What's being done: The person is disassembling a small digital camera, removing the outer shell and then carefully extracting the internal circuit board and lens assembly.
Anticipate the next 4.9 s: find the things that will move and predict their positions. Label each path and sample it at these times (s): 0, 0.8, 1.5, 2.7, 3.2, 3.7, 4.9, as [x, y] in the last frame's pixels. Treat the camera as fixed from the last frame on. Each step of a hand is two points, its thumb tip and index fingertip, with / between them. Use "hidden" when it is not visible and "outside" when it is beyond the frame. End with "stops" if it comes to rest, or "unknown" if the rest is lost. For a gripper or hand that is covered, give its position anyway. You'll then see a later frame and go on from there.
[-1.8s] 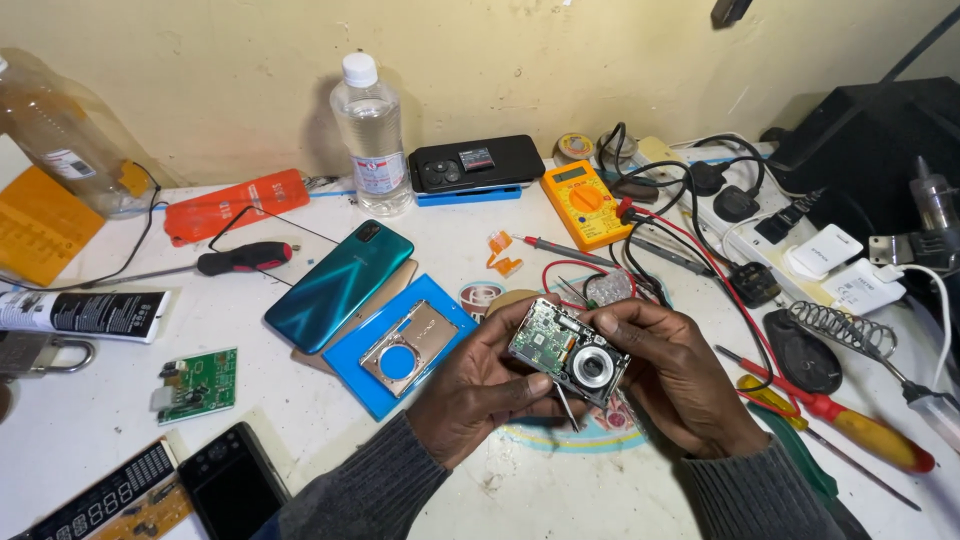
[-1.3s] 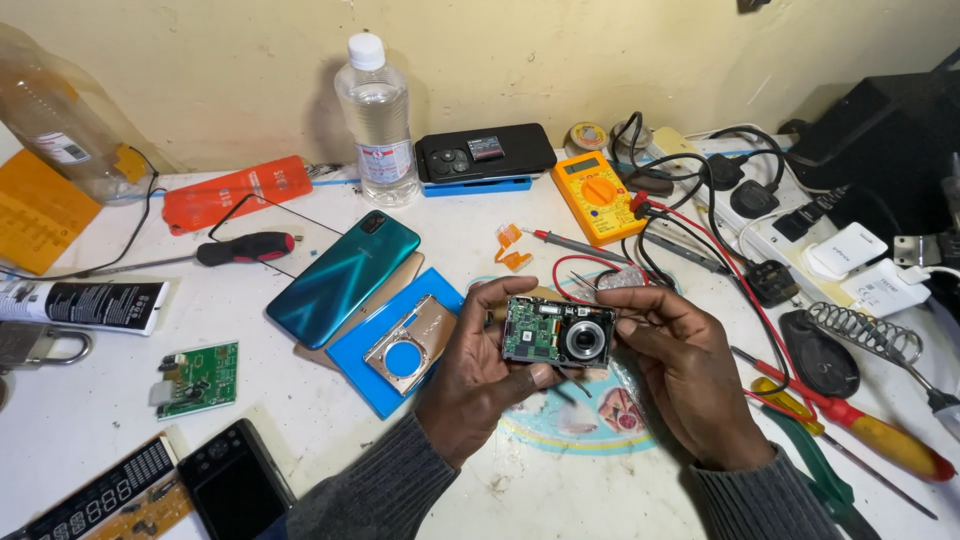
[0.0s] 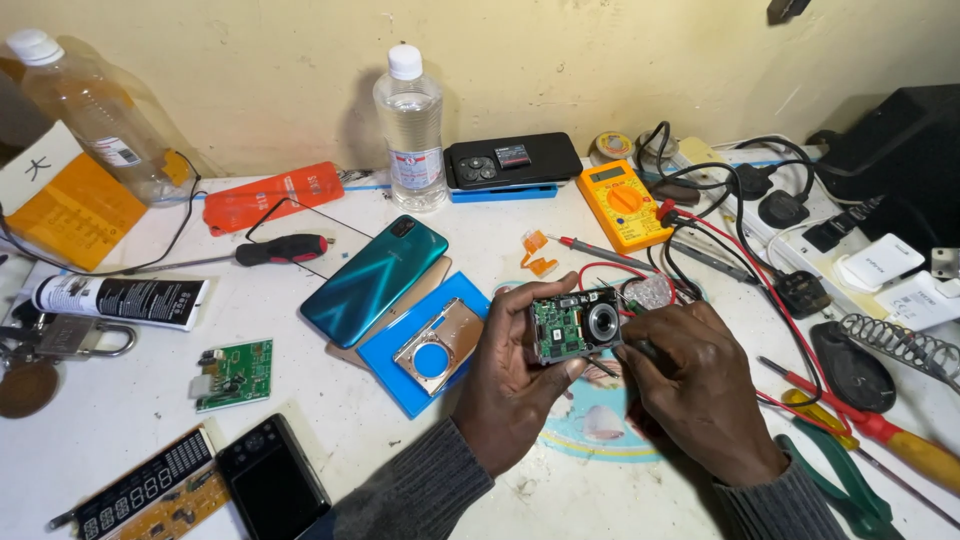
opened digital camera body with circuit board and lens: [576, 326] [596, 336] stops
left hand: [584, 367]/[560, 290] [584, 367]/[591, 308] [583, 378]/[595, 311] [575, 376]/[588, 302] [576, 378]/[595, 313] [617, 370]/[583, 294] [613, 380]/[578, 309]
right hand: [625, 349]/[623, 339] [587, 367]/[593, 367] [597, 363]/[599, 367] [608, 365]/[609, 357] [610, 366]/[624, 374] [633, 340]/[638, 341] [653, 341]/[645, 298]

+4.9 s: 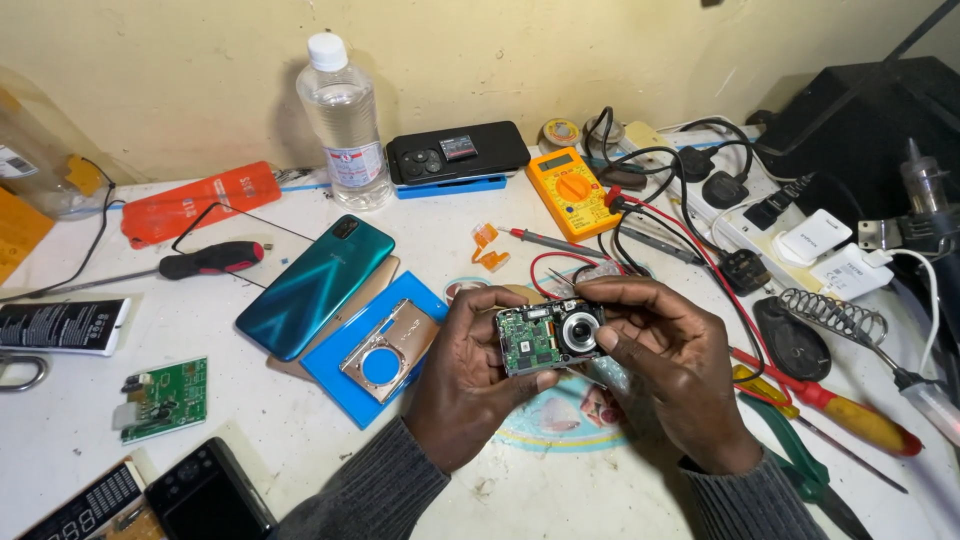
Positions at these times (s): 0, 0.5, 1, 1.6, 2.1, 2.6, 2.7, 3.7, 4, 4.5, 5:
opened digital camera body with circuit board and lens: [549, 334] [540, 318] [519, 291] [528, 304] [532, 307] [542, 317] [542, 318] [539, 314] [524, 303] [519, 306] [514, 300]
left hand: [560, 377]/[523, 306] [540, 362]/[505, 286] [510, 326]/[501, 270] [524, 343]/[506, 275] [527, 347]/[508, 276] [537, 353]/[521, 276] [538, 355]/[521, 274] [533, 353]/[509, 265] [518, 336]/[492, 280] [517, 339]/[500, 280] [503, 325]/[498, 273]
right hand: [599, 334]/[591, 290] [611, 317]/[597, 278] [565, 359]/[577, 356] [579, 334]/[594, 331] [637, 301]/[636, 291] [592, 323]/[592, 282] [584, 329]/[587, 283] [587, 319]/[586, 285] [600, 312]/[599, 285] [569, 338]/[577, 286] [542, 363]/[563, 345]

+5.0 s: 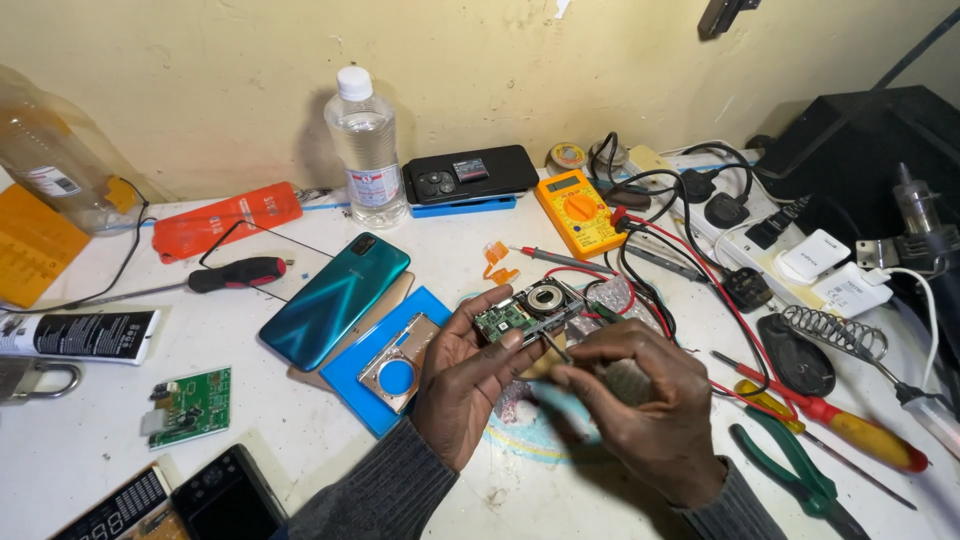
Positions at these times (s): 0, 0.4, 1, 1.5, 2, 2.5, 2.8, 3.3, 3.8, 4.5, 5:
opened digital camera body with circuit board and lens: [528, 314] [528, 309] [538, 318] [534, 312] [535, 307] [567, 340] [567, 337] [562, 325] [566, 321] [545, 329] [525, 314]
left hand: [517, 337]/[511, 288] [513, 332]/[509, 284] [526, 343]/[521, 289] [529, 337]/[516, 293] [533, 343]/[516, 283] [558, 357]/[561, 307] [557, 349]/[536, 300] [546, 338]/[552, 311] [577, 312]/[567, 290] [557, 336]/[515, 276] [524, 311]/[490, 257]
right hand: [555, 373]/[575, 355] [574, 362]/[576, 343] [525, 369]/[546, 353] [525, 368]/[562, 314] [546, 369]/[576, 316] [611, 317]/[605, 290] [621, 327]/[611, 300] [624, 342]/[620, 313] [605, 356]/[614, 332] [627, 327]/[624, 310] [620, 338]/[629, 306]

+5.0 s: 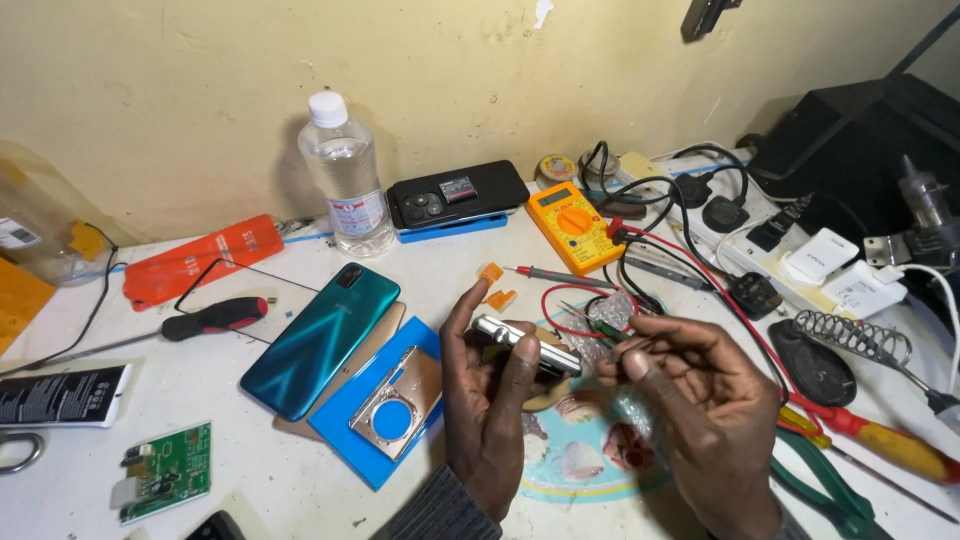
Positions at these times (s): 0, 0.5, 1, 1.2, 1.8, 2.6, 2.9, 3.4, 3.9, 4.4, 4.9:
opened digital camera body with circuit board and lens: [525, 343] [533, 348] [537, 348] [531, 348] [529, 349] [529, 350] [539, 360] [549, 370] [580, 375] [568, 363] [569, 360]
thin metal strip: hidden [618, 377] [617, 378] [615, 377] hidden hidden [622, 347] [622, 349] [635, 364] [638, 398] [636, 398]
left hand: [525, 342]/[483, 283] [556, 355]/[497, 286] [556, 356]/[500, 286] [553, 355]/[495, 286] [553, 356]/[502, 298] [537, 348]/[484, 271] [512, 340]/[528, 280] [521, 347]/[562, 299] [597, 388]/[549, 300] [600, 400]/[544, 327] [601, 396]/[548, 316]
right hand: [630, 363]/[636, 327] [618, 379]/[632, 373] [611, 382]/[639, 382] [611, 379]/[637, 380] [589, 407]/[606, 413] [623, 366]/[644, 353] [616, 369]/[632, 308] [622, 364]/[633, 344] [643, 362]/[651, 345] [617, 396]/[653, 405] [614, 395]/[648, 405]

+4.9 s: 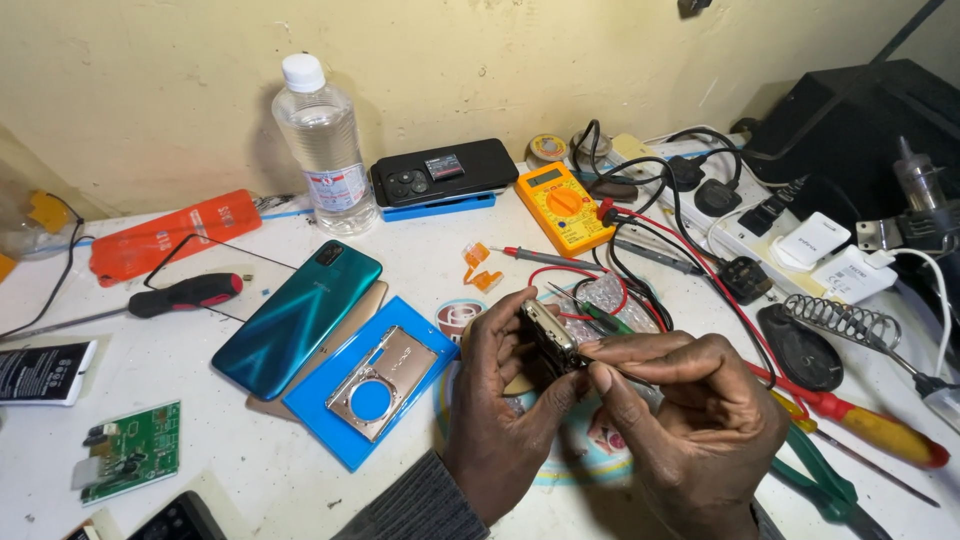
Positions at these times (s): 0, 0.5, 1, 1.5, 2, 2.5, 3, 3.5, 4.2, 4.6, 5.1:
opened digital camera body with circuit board and lens: [554, 337] [554, 338] [552, 340] [557, 344] [553, 343] [550, 347] [539, 362] [573, 372] [568, 379] [586, 382] [583, 389]
thin metal strip: [621, 375] [605, 366] [611, 366] [617, 366] [633, 356] [630, 361] [615, 346] hidden hidden hidden hidden
left hand: [585, 374]/[532, 291] [583, 371]/[532, 289] [575, 371]/[530, 292] [580, 377]/[540, 286] [584, 371]/[528, 284] [576, 375]/[541, 294] [582, 367]/[525, 284] [580, 385]/[543, 296] [572, 365]/[561, 328] [587, 376]/[563, 341] [587, 380]/[569, 348]
right hand: [599, 372]/[633, 382] [596, 370]/[633, 382] [591, 371]/[623, 389] [606, 371]/[646, 380] [622, 363]/[658, 368] [630, 370]/[663, 366] [617, 353]/[642, 348] [618, 327]/[641, 327] [609, 338]/[633, 337] [618, 338]/[639, 334] [609, 347]/[630, 345]

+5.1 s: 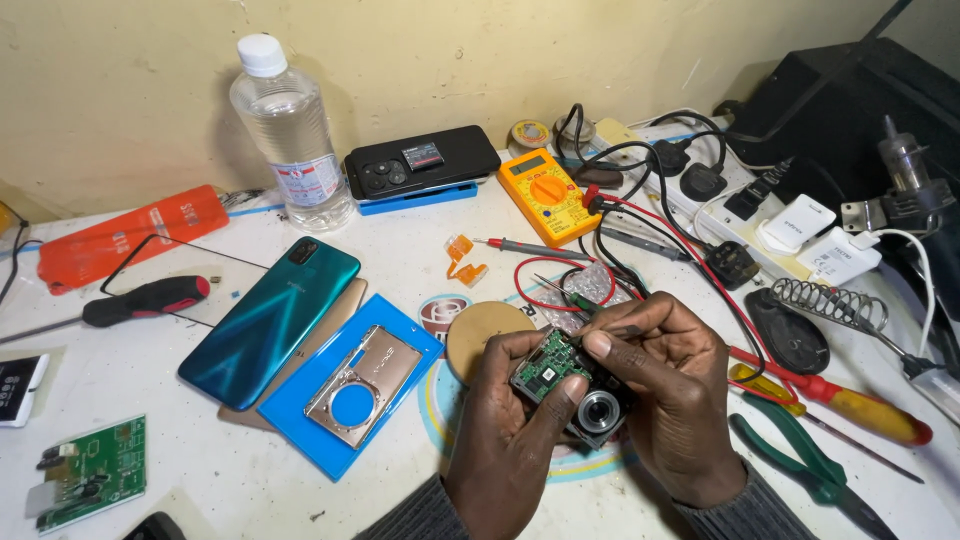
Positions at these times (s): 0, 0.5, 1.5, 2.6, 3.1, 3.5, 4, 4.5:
opened digital camera body with circuit board and lens: [571, 387] [570, 384] [570, 388] [532, 374] [526, 371] stops
small green precision screwdriver: [585, 306] [585, 306] [585, 306] [627, 311] [593, 338] [586, 341] [577, 341] [583, 350]
left hand: [575, 378]/[556, 344] [574, 376]/[552, 343] [568, 376]/[550, 346] [517, 354]/[504, 326] [500, 343]/[501, 319] stops
right hand: [597, 343]/[618, 340] [591, 339]/[619, 337] [584, 345]/[617, 339] [615, 317]/[609, 296] [600, 344]/[596, 321] [595, 347]/[587, 322] [601, 350]/[585, 326] [586, 357]/[579, 325]

